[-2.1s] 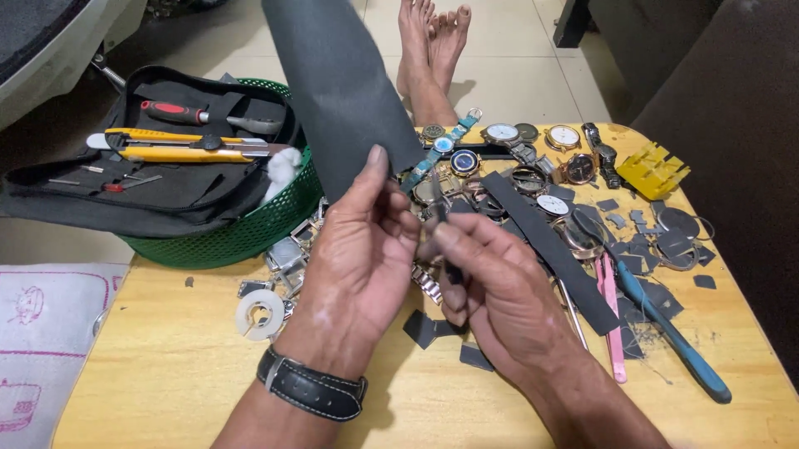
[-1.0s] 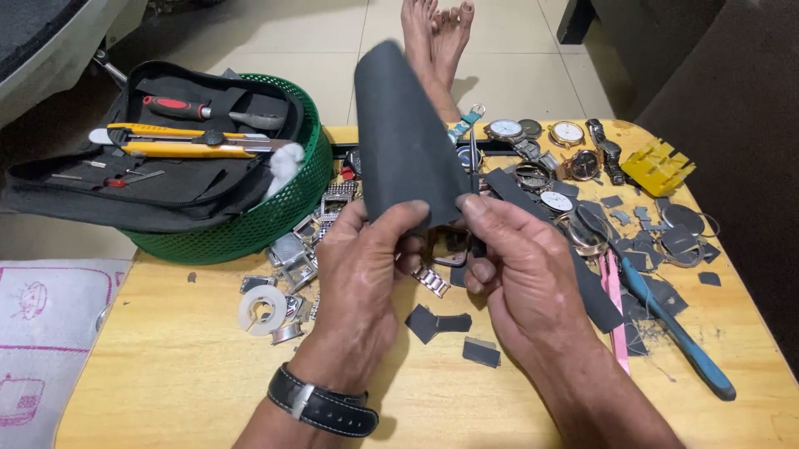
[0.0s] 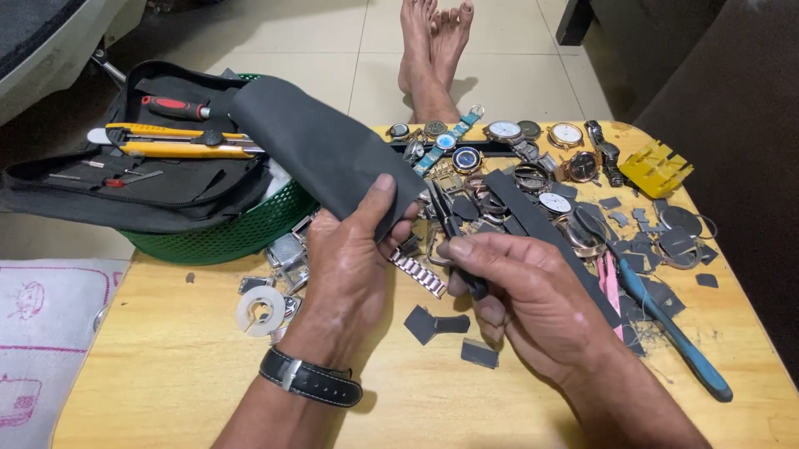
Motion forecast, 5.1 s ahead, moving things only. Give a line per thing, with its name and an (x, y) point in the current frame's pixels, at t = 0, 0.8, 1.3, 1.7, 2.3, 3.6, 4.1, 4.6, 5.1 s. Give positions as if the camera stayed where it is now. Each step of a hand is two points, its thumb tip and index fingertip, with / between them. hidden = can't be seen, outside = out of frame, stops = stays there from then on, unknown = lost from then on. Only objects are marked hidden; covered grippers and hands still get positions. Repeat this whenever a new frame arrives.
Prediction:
large sandpaper sheet with yellow backing: (327, 152) (346, 160) (352, 160) (356, 161) (371, 160) (381, 175) (389, 165) (401, 167) (395, 173)
small black snips: (452, 231) (443, 232) (438, 236) (440, 234) (444, 232) (431, 237) (447, 231) (448, 224) (436, 228)
left hand: (384, 186)/(387, 182) (394, 194)/(402, 187) (393, 196)/(396, 184) (398, 197)/(397, 191) (407, 203)/(410, 203) (396, 197)/(403, 195) (414, 211)/(416, 197) (422, 217)/(427, 205) (398, 193)/(402, 181)
right hand: (462, 249)/(445, 256) (446, 262)/(437, 245) (444, 269)/(433, 252) (449, 263)/(434, 256) (453, 260)/(437, 252) (436, 276)/(429, 261) (446, 260)/(441, 269) (456, 255)/(449, 253) (450, 275)/(439, 256)

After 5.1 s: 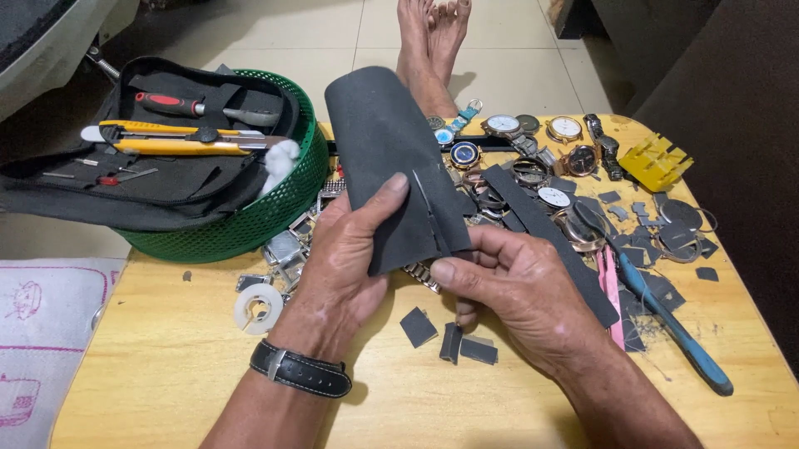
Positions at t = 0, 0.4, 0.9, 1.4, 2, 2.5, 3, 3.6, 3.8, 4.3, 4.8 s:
large sandpaper sheet with yellow backing: (392, 168) (392, 169) (408, 177) (414, 179) (400, 205) (408, 213) (416, 217) (415, 232) (418, 233) (421, 248) (423, 262)
small black snips: (433, 224) (438, 225) (449, 220) (450, 217) (436, 223) (445, 223) (448, 220) (444, 220) (445, 221) (450, 215) (453, 209)
left hand: (395, 188)/(399, 177) (403, 191)/(400, 173) (419, 207)/(420, 189) (422, 208)/(422, 191) (403, 189)/(396, 175) (414, 198)/(411, 184) (421, 209)/(422, 196) (415, 196)/(414, 183) (417, 195)/(418, 184) (426, 211)/(430, 197) (431, 220)/(437, 216)
right hand: (447, 272)/(437, 252) (444, 272)/(436, 256) (453, 259)/(448, 254) (458, 254)/(448, 247) (445, 263)/(435, 253) (446, 257)/(435, 258) (449, 254)/(440, 246) (447, 256)/(434, 246) (448, 257)/(437, 246) (454, 251)/(445, 242) (458, 238)/(446, 232)

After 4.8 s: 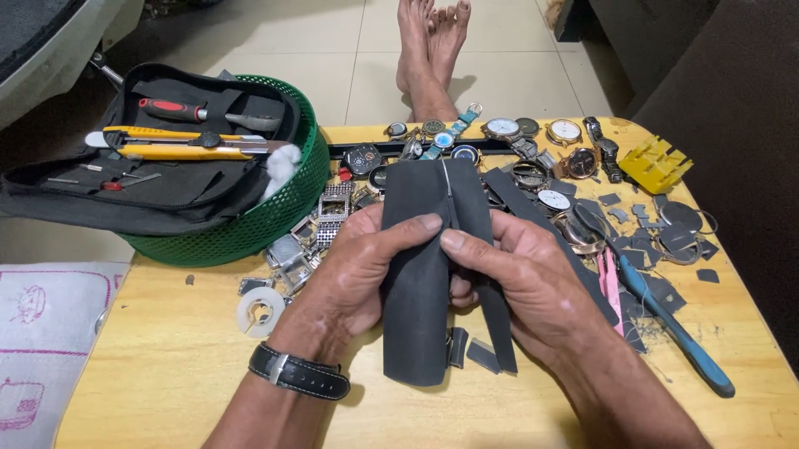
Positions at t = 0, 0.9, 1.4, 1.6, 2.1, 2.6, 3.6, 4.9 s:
large sandpaper sheet with yellow backing: (422, 264) (409, 272) (256, 133) (177, 105) (230, 130) (198, 136) stops
small black snips: (451, 212) (464, 205) (456, 208) (456, 206) (453, 207) (453, 205) (438, 198) (513, 207)
narrow sandpaper strip with yellow backing: hidden (499, 268) (497, 273) (495, 274) (493, 274) (495, 270) (481, 344) (434, 223)
left hand: (430, 223)/(436, 219) (428, 218)/(434, 212) (261, 108)/(248, 51) (159, 34)/(144, 2) (289, 123)/(240, 132) (228, 76)/(233, 68) (435, 224)/(434, 235) (431, 219)/(437, 187)
right hand: (456, 241)/(445, 234) (461, 218)/(468, 229) (457, 221)/(459, 231) (453, 221)/(457, 232) (450, 225)/(454, 232) (452, 223)/(456, 231) (429, 246)/(450, 208) (488, 230)/(495, 227)

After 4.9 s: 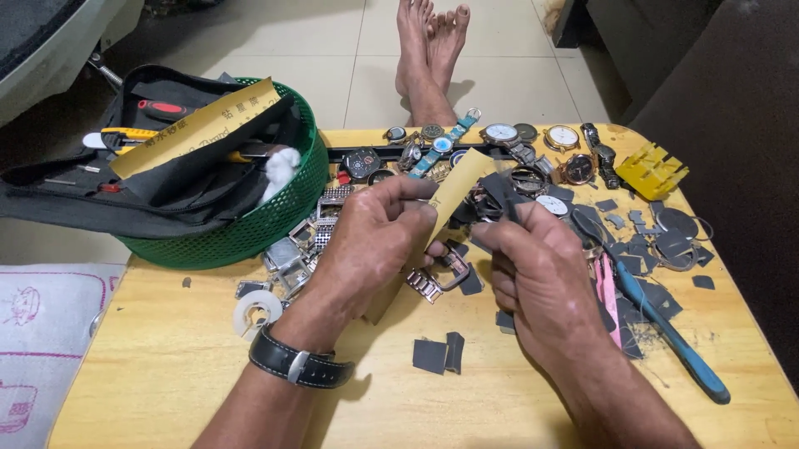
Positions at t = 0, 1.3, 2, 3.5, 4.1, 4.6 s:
small black snips: (509, 210) (491, 235) (423, 279) (431, 240) (431, 239) (427, 245)
narrow sandpaper strip with yellow backing: (431, 224) (388, 224) (380, 204) (422, 227) (425, 227) (421, 241)
rose-gold metal link watch: (423, 284) (360, 306) (355, 321) stops
left hand: (428, 220)/(434, 189) (363, 245)/(374, 231) (350, 217)/(360, 210) (399, 243)/(398, 204) (405, 239)/(396, 200) (402, 254)/(386, 207)
right hand: (484, 232)/(491, 229) (452, 240)/(451, 252) (415, 287)/(418, 254) (434, 236)/(439, 290) (431, 238)/(437, 277) (428, 251)/(429, 279)

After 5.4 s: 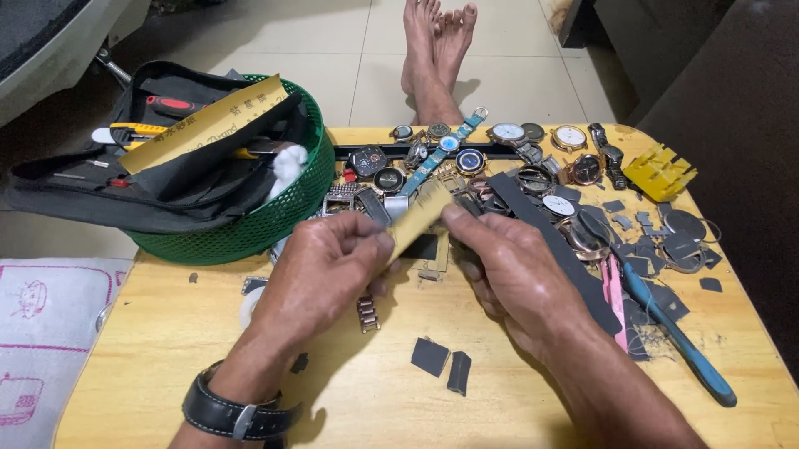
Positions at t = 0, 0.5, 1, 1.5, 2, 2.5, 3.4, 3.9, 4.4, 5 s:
small black snips: (464, 206) (435, 228) (436, 234) (435, 243) (525, 211) (589, 187) (584, 202) stops
narrow sandpaper strip with yellow backing: (412, 222) (425, 228) (421, 233) (417, 253) (398, 226) (412, 216) (483, 228) (476, 224) (466, 223) (453, 241)
small sandpaper piece with printed backing: hidden hidden hidden hidden (343, 182) (343, 182) (353, 179) (408, 188) (439, 215) (451, 236)
left hand: (388, 248)/(393, 250) (408, 247)/(412, 254) (411, 246)/(415, 258) (410, 258)/(413, 273) (389, 228)/(395, 232) (401, 227)/(405, 205) (345, 217)/(349, 169) (400, 202)/(412, 174) (444, 235)/(452, 226) (434, 244)/(442, 234)
right hand: (453, 217)/(460, 251) (436, 227)/(417, 274) (441, 231)/(420, 276) (436, 244)/(425, 272) (486, 206)/(482, 203) (586, 193)/(594, 178) (485, 222)/(479, 219) (477, 226)/(478, 216) (467, 236)/(465, 216) (458, 244)/(451, 228)

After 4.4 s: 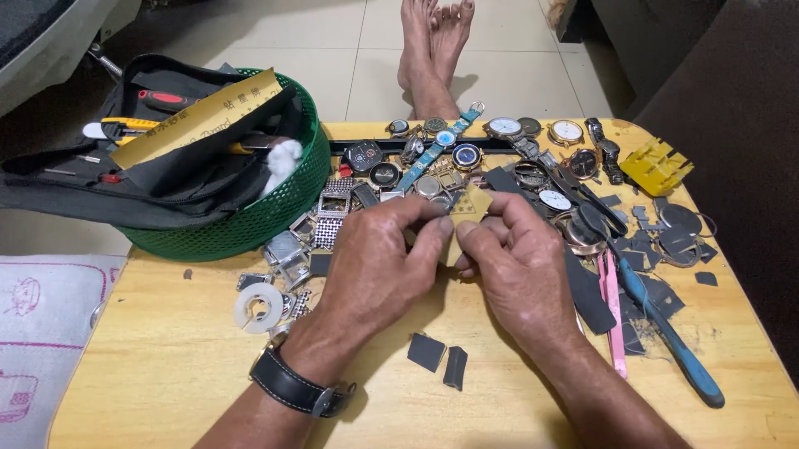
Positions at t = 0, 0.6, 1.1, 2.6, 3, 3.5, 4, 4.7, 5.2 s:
narrow sandpaper strip with yellow backing: (464, 218) (451, 236) (448, 251) (446, 255) (442, 242) (448, 242) (446, 240) stops
small sandpaper piece with printed backing: (437, 210) (449, 231) hidden hidden hidden hidden hidden hidden hidden
left hand: (442, 230)/(450, 221) (432, 240)/(440, 229) (446, 254)/(445, 238) (428, 243)/(434, 267) (430, 239)/(436, 247) (312, 276)/(309, 233) (300, 300)/(303, 257) (287, 244)/(296, 234) (326, 299)/(290, 287)
right hand: (465, 232)/(463, 212) (457, 239)/(450, 223) (454, 242)/(452, 212) (447, 246)/(430, 232) (447, 256)/(438, 243) (459, 247)/(445, 237) (452, 246)/(442, 238) (448, 239)/(440, 232) (453, 234)/(442, 241)

